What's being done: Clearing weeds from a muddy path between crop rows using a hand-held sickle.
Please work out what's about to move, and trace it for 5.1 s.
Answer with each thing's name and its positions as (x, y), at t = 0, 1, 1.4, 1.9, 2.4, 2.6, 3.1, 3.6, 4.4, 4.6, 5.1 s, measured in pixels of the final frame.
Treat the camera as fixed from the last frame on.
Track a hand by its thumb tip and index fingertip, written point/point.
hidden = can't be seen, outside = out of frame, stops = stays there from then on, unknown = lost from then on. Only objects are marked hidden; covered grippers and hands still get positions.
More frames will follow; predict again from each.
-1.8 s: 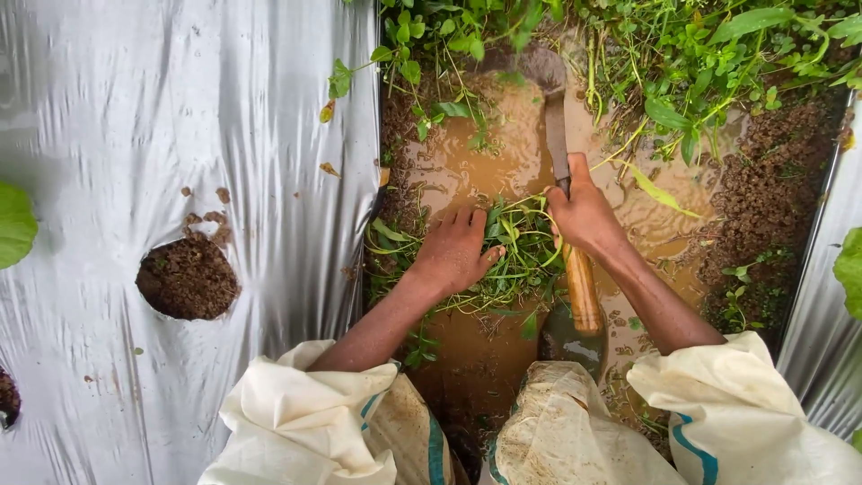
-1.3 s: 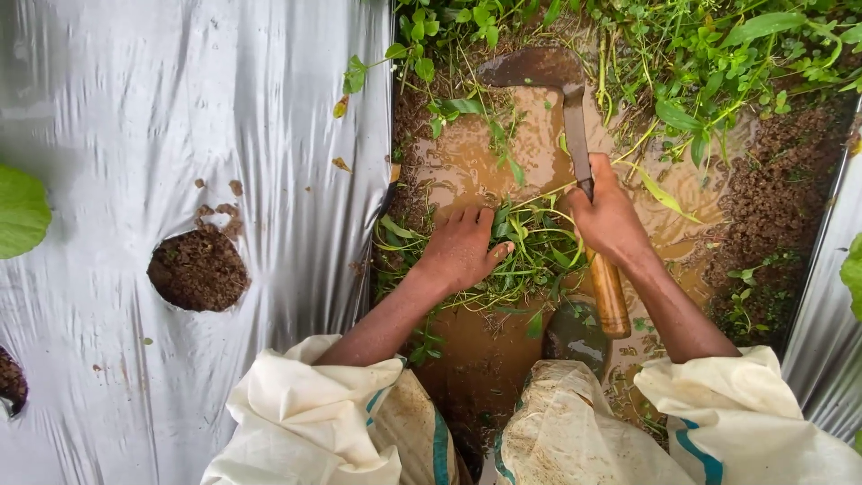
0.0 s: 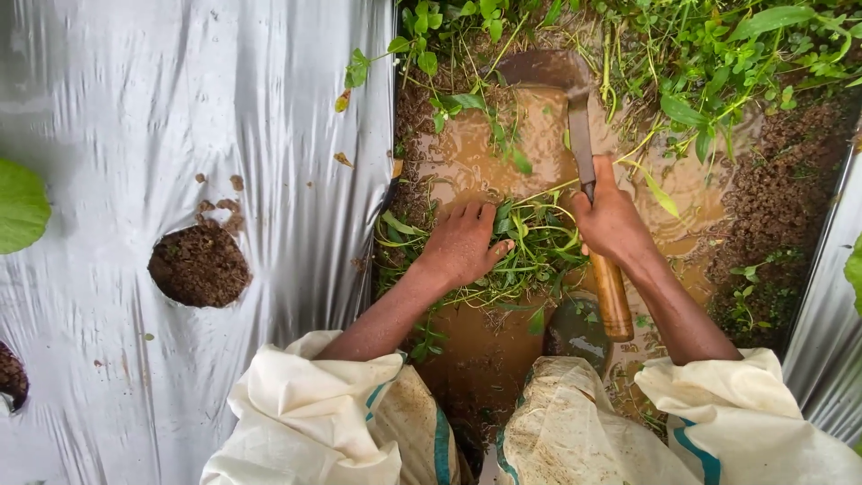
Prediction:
sickle with wooden handle: (586, 175) (615, 146) (599, 252) (662, 178) (576, 160) (603, 208) (649, 212) (650, 215) (653, 217) (654, 215) (651, 222)
left hand: (511, 245)/(491, 215) (507, 238)/(499, 199) (506, 229)/(503, 183) (508, 236)/(499, 190) (501, 236)/(497, 194) (501, 238)/(496, 195) (485, 159)/(462, 130) (460, 132)/(422, 110) (444, 121)/(442, 108) (476, 115)/(479, 103) (533, 215)/(535, 209)
right hand: (583, 198)/(583, 177) (599, 165)/(606, 131) (597, 268)/(590, 234) (642, 201)/(647, 166) (567, 185)/(568, 142) (597, 231)/(603, 189) (637, 228)/(637, 205) (640, 236)/(640, 212) (641, 235)/(641, 213) (642, 234)/(640, 214) (637, 239)/(637, 219)

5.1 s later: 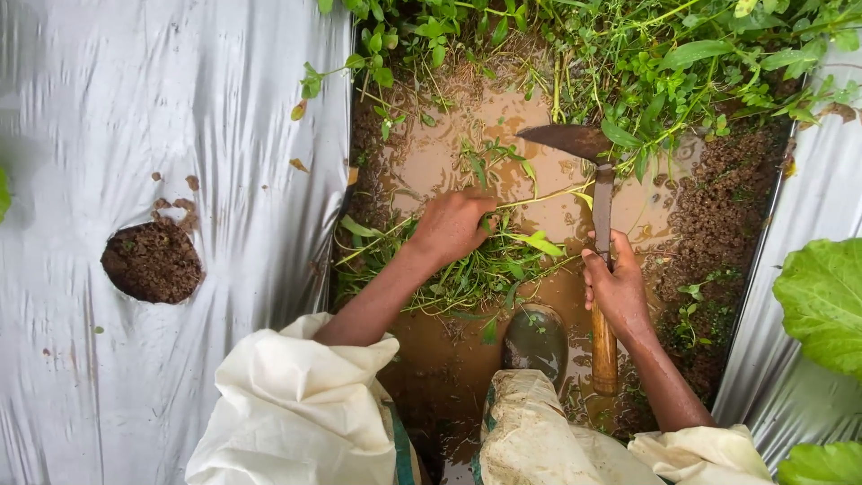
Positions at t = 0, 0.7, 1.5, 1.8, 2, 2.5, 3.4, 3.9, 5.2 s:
sickle with wooden handle: (602, 237) (604, 233) (601, 198) (521, 150) (517, 155) (500, 146) (552, 214) (536, 282) (624, 208)
left hand: (490, 226)/(493, 220) (362, 123)/(309, 61) (351, 171)/(369, 142) (374, 162)/(383, 140) (382, 153)/(381, 136) (385, 159)/(392, 140) (455, 236)/(453, 222) (460, 235)/(471, 198) (466, 162)/(464, 137)
right hand: (589, 253)/(590, 235) (589, 252)/(589, 238) (588, 222)/(590, 193) (511, 169)/(514, 136) (515, 179)/(513, 149) (492, 164)/(493, 128) (548, 221)/(546, 216) (544, 284)/(542, 273) (607, 220)/(611, 207)

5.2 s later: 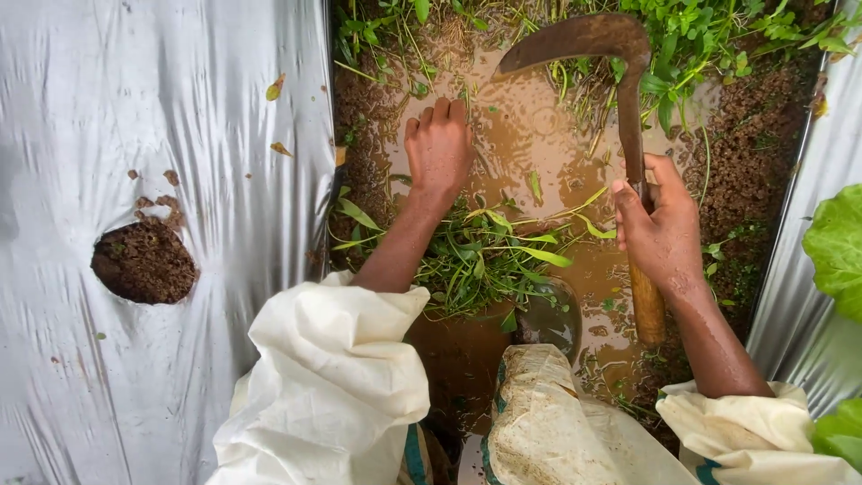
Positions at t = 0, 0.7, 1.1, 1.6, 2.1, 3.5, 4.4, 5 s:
sickle with wooden handle: (634, 168) (596, 116) (643, 114) (620, 114) (551, 220) (561, 315) (549, 305) (607, 348)
bunch of cut green weeds: (471, 256) (471, 256) (471, 256) (471, 256) (455, 259) (463, 319) (452, 348) (457, 333)
left hand: (460, 132)/(456, 105) (439, 131)/(444, 129) (436, 135)/(437, 139) (435, 168)/(445, 167) (440, 229)/(447, 192) (473, 332)/(463, 292) (405, 388)/(387, 390) (441, 310)/(447, 321)
right hand: (616, 182)/(619, 168) (579, 133)/(582, 104) (624, 129)/(632, 93) (605, 133)/(605, 111) (548, 237)/(546, 222) (573, 356)/(573, 318) (544, 315)/(549, 286) (605, 371)/(605, 326)

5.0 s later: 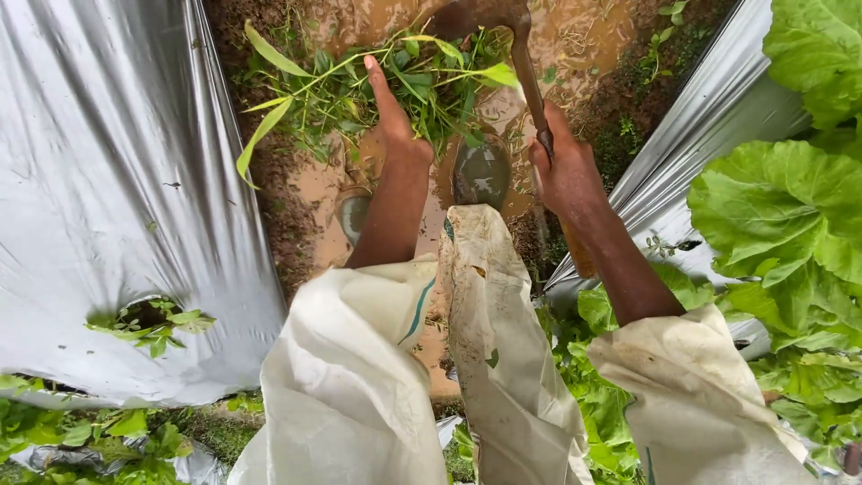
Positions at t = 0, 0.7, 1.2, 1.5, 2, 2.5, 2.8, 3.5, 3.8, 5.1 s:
sickle with wooden handle: (539, 119) (506, 160) (501, 223) (499, 295) (433, 385) outside outside (295, 463) (460, 341) (655, 242)
bunch of cut green weeds: (384, 92) (375, 88) (366, 134) (342, 202) (313, 302) (266, 407) (296, 454) (298, 412) (298, 412) hidden
left hand: (366, 60)/(372, 87) (399, 92)/(366, 124) (389, 150)/(360, 168) (363, 225)/(346, 236) (310, 345)/(328, 333) (250, 475)/(286, 444) outside/(306, 484) (330, 467)/(341, 454) (343, 426)/(344, 414) (320, 342)/(273, 277)
right hand: (531, 141)/(541, 96) (500, 188)/(496, 163) (502, 254)/(507, 204) (502, 318)/(497, 258) (441, 419)/(419, 350) outside outside (307, 479)/(302, 452) (458, 358)/(463, 333) (646, 274)/(652, 236)

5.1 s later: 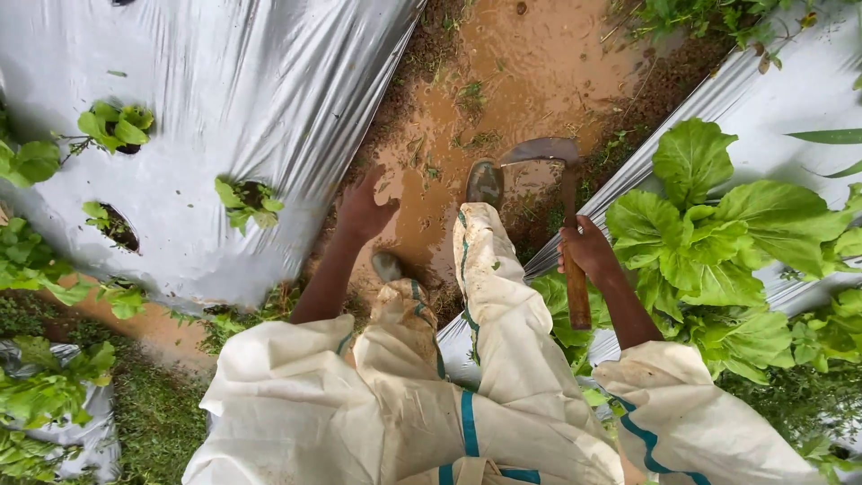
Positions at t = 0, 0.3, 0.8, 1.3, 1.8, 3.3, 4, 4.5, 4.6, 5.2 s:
sickle with wooden handle: (570, 218) (559, 200) (519, 62) (444, 146) (398, 248) (476, 235) (447, 271) (395, 297) (402, 268) (358, 283)
left hand: (398, 201)/(384, 164) (413, 209)/(414, 200) (368, 230)/(372, 220) (300, 246)/(307, 239) (290, 247)/(295, 241) (332, 276)/(342, 288) (333, 297)/(337, 307) (343, 311)/(341, 325) (335, 312)/(338, 330) (310, 330)/(314, 336)
right hand: (562, 229)/(569, 221) (552, 215)/(562, 184) (510, 104)/(528, 58) (435, 190)/(450, 156) (390, 274)/(405, 247) (469, 265)/(482, 238) (434, 295)/(451, 272) (389, 312)/(400, 288) (397, 291)/(408, 269) (352, 309)/(362, 287)

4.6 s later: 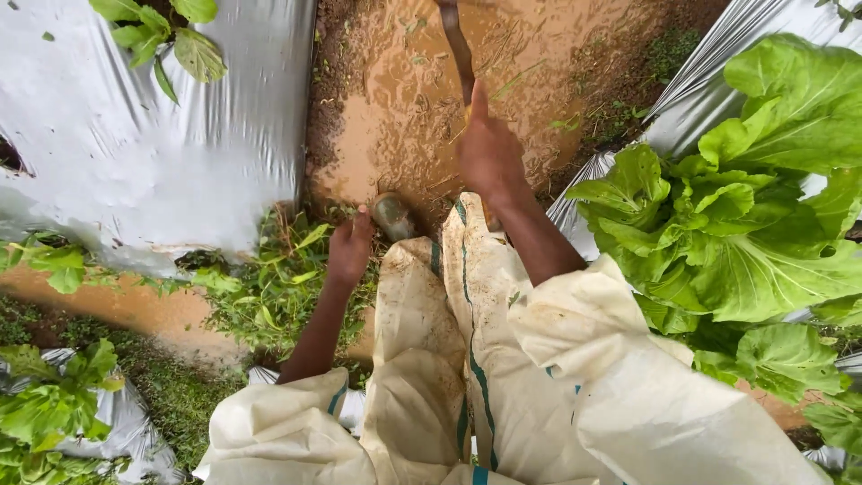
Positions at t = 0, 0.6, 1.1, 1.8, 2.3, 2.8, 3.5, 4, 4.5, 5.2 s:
sickle with wooden handle: (467, 88) (391, 149) (330, 246) (352, 200) (337, 252) (467, 236) (594, 231) (621, 264) (622, 220) (608, 184)
left hand: (362, 211)/(373, 241) (333, 260)/(341, 267) (332, 275)/(331, 272) (331, 277)/(329, 276) (315, 274)/(307, 277) (272, 303)/(267, 284) (350, 257)/(347, 226) (337, 158)/(339, 134) outside outside
right hand: (465, 135)/(479, 90) (389, 197)/(399, 155) (322, 277)/(333, 242) (360, 239)/(365, 201) (337, 272)/(343, 246) (458, 252)/(468, 247) (580, 244)/(587, 247) (604, 278)/(604, 281) (602, 235)/(604, 233) (595, 189)/(588, 191)

